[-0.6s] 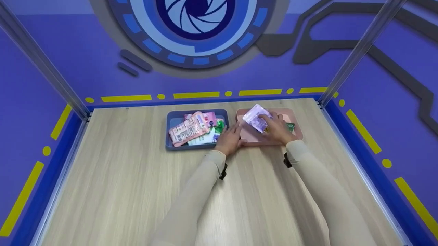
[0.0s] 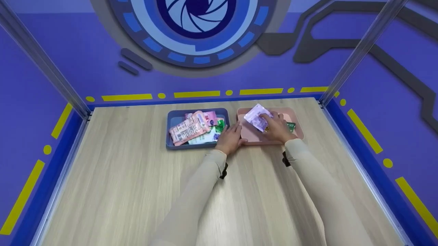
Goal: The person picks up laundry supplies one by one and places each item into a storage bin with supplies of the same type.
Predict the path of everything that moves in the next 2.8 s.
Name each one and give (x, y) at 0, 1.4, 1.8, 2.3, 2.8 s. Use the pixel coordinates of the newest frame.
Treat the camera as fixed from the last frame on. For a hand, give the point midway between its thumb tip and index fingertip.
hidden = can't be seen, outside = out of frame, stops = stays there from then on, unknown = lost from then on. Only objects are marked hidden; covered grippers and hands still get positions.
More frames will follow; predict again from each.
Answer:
light purple detergent packet: (257, 117) (251, 121) stops
right hand: (263, 127) (257, 129) (257, 132) stops

